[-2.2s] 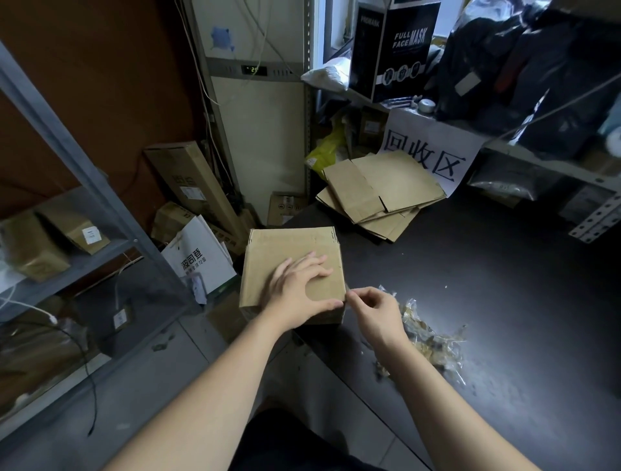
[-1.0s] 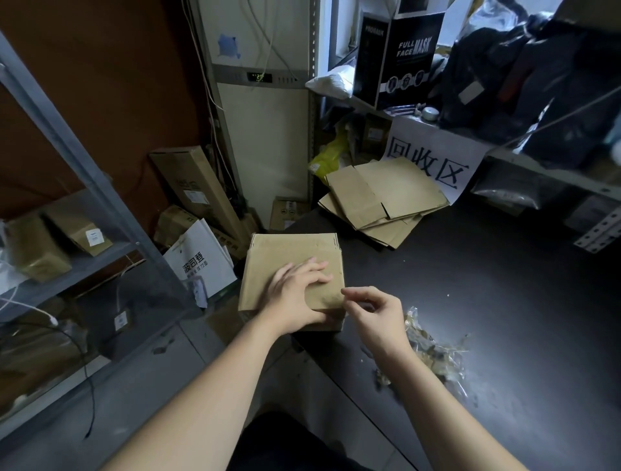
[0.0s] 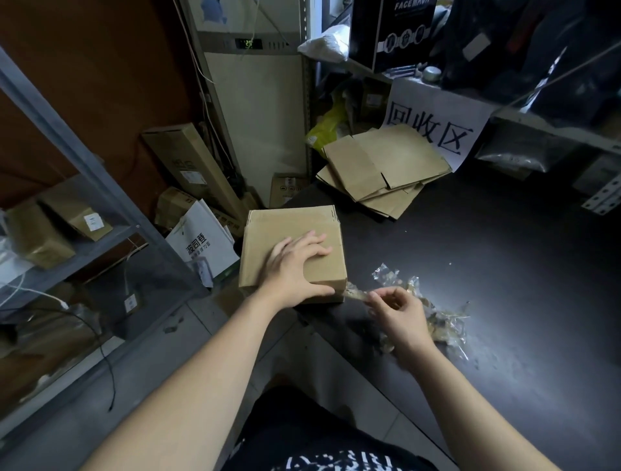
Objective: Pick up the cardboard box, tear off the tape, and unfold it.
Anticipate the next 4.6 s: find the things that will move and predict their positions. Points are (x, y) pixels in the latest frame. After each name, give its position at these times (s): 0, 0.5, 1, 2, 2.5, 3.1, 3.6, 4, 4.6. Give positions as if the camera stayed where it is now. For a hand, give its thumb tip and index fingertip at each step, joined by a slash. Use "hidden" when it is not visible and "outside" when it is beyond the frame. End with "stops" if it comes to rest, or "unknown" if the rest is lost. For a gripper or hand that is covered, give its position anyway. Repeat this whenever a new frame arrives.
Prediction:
small brown cardboard box: (293, 253) (292, 241) (309, 229) (312, 232) (312, 229) (326, 226) stops
left hand: (334, 288)/(330, 247) (336, 260)/(329, 222) (332, 247)/(319, 230) (334, 256)/(314, 241) (332, 255)/(314, 236) (324, 235)/(324, 238) (317, 237)/(320, 236) (320, 242)/(320, 245) (325, 242)/(327, 241)
right hand: (369, 294)/(371, 297) (356, 260)/(371, 267) (353, 233)/(369, 231) (367, 243)/(374, 231) (385, 230)/(409, 201) (350, 248)/(349, 227) (338, 248)/(337, 228) (337, 249)/(336, 229) (340, 244)/(326, 221)

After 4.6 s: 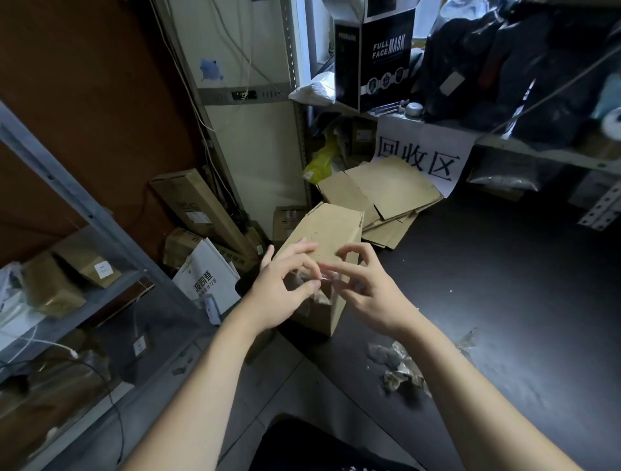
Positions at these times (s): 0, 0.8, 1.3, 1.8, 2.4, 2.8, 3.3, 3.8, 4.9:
small brown cardboard box: (320, 266) (319, 264) (319, 275) (339, 275) (342, 277) (344, 279) (344, 279) (344, 281) (314, 253)
left hand: (318, 284)/(319, 283) (333, 252)/(311, 196) (346, 275)/(343, 240) (369, 280)/(367, 243) (371, 280)/(370, 246) (371, 284)/(370, 254) (373, 288)/(373, 253) (373, 289)/(373, 253) (279, 237)/(265, 218)
right hand: (333, 284)/(318, 263) (357, 243)/(357, 248) (379, 265)/(375, 266) (409, 273)/(402, 275) (398, 272)/(404, 271) (393, 234)/(397, 240) (399, 255)/(406, 254) (403, 256)/(412, 253) (344, 264)/(361, 236)

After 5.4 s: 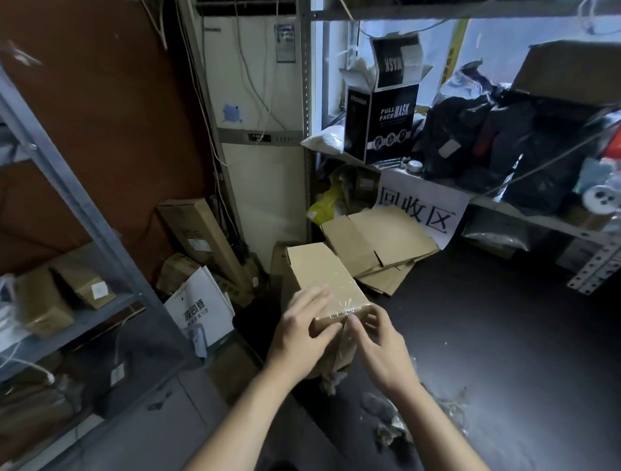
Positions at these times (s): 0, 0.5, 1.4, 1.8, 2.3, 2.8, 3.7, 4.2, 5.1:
small brown cardboard box: (324, 306) (323, 305) (327, 301) (333, 301) (341, 301) (329, 304) (329, 311) stops
left hand: (336, 324)/(330, 293) (325, 328)/(315, 294) (301, 309)/(305, 310) (306, 308)/(311, 314) (323, 308)/(327, 311) (355, 335)/(363, 293) (359, 363)/(361, 329) stops
right hand: (352, 315)/(355, 311) (348, 309)/(345, 302) (345, 318)/(348, 309) (348, 321)/(353, 312) (358, 321)/(364, 314) (357, 339)/(357, 339) (371, 369)/(361, 365) (366, 362)/(360, 369) (368, 349)/(369, 350)

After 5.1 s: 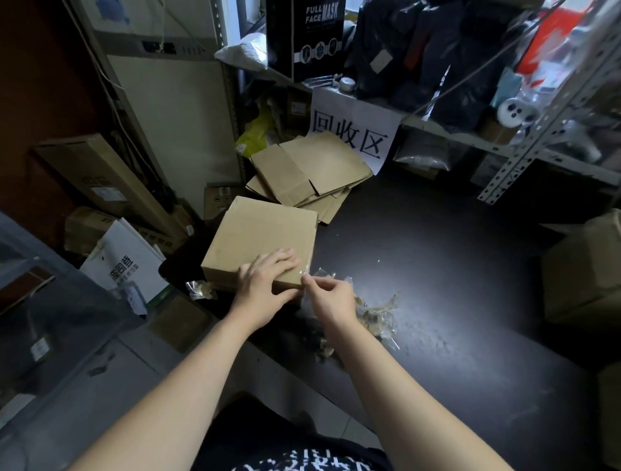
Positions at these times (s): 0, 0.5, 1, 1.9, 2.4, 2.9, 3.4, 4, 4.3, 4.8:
small brown cardboard box: (261, 246) (265, 248) (267, 246) (265, 244) (249, 237) (230, 240) (235, 237) (243, 230) stops
left hand: (298, 289)/(298, 258) (302, 292)/(302, 258) (304, 290)/(303, 256) (303, 283)/(302, 250) (286, 243)/(275, 215) (255, 245)/(242, 234) (256, 253)/(255, 227) (252, 242)/(253, 224) (254, 251)/(247, 233) (250, 246)/(247, 229)
right hand: (306, 275)/(307, 276) (315, 278)/(308, 285) (315, 270)/(332, 260) (315, 286)/(317, 280) (303, 247)/(303, 251) (260, 234)/(259, 239) (279, 244)/(280, 251) (331, 230)/(327, 237) (318, 233)/(320, 222) (297, 227)/(300, 215)

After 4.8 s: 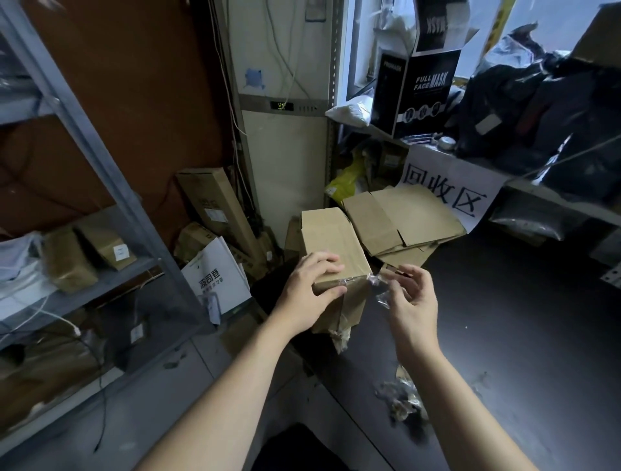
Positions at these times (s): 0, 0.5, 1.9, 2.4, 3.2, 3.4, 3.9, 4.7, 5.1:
strip of clear packing tape: hidden hidden (359, 278) (369, 268) (383, 261) (415, 265) (409, 381) (410, 350) hidden
left hand: (342, 286)/(342, 270) (346, 271)/(334, 271) (346, 276)/(336, 272) (345, 276)/(335, 273) (345, 277)/(336, 273) (345, 268)/(337, 266) (351, 274)/(342, 269) (351, 281)/(345, 257) (347, 278)/(344, 258)
right hand: (390, 276)/(396, 266) (366, 279)/(363, 272) (362, 280)/(364, 275) (379, 272)/(376, 267) (406, 267)/(401, 260) (445, 261)/(441, 250) (412, 382)/(413, 353) (407, 353)/(403, 337) (375, 280)/(376, 267)

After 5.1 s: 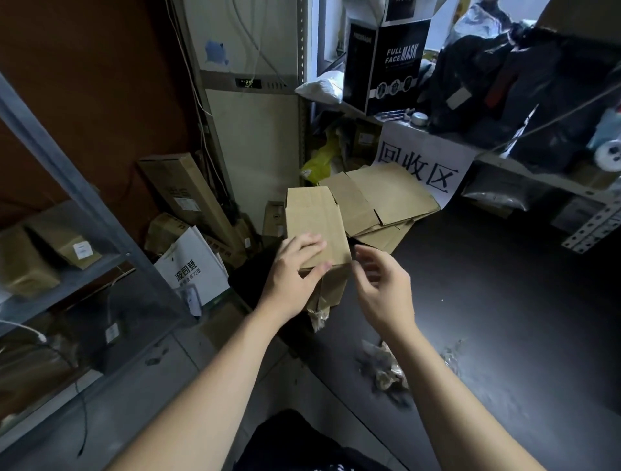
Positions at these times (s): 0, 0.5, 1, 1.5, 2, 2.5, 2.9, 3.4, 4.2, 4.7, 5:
small brown cardboard box: (317, 245) (314, 238) (314, 235) (315, 234) (324, 235) (320, 236) (326, 229) (317, 229) (332, 244) stops
left hand: (326, 262)/(322, 242) (324, 268)/(313, 234) (326, 262)/(314, 233) (326, 257)/(313, 229) (333, 260)/(319, 222) (323, 263)/(319, 227) (332, 247)/(324, 210) (335, 245)/(319, 223) (306, 242)/(299, 223) (301, 254)/(306, 234) (306, 247)/(308, 231)
right hand: (354, 262)/(354, 248) (337, 252)/(329, 241) (336, 240)/(335, 245) (332, 240)/(329, 230) (369, 222)/(363, 224) (336, 237)/(333, 239) (363, 236)/(356, 236) (360, 239)/(363, 245) (337, 218)/(333, 214) (332, 235)/(336, 192) (322, 236)/(315, 228)

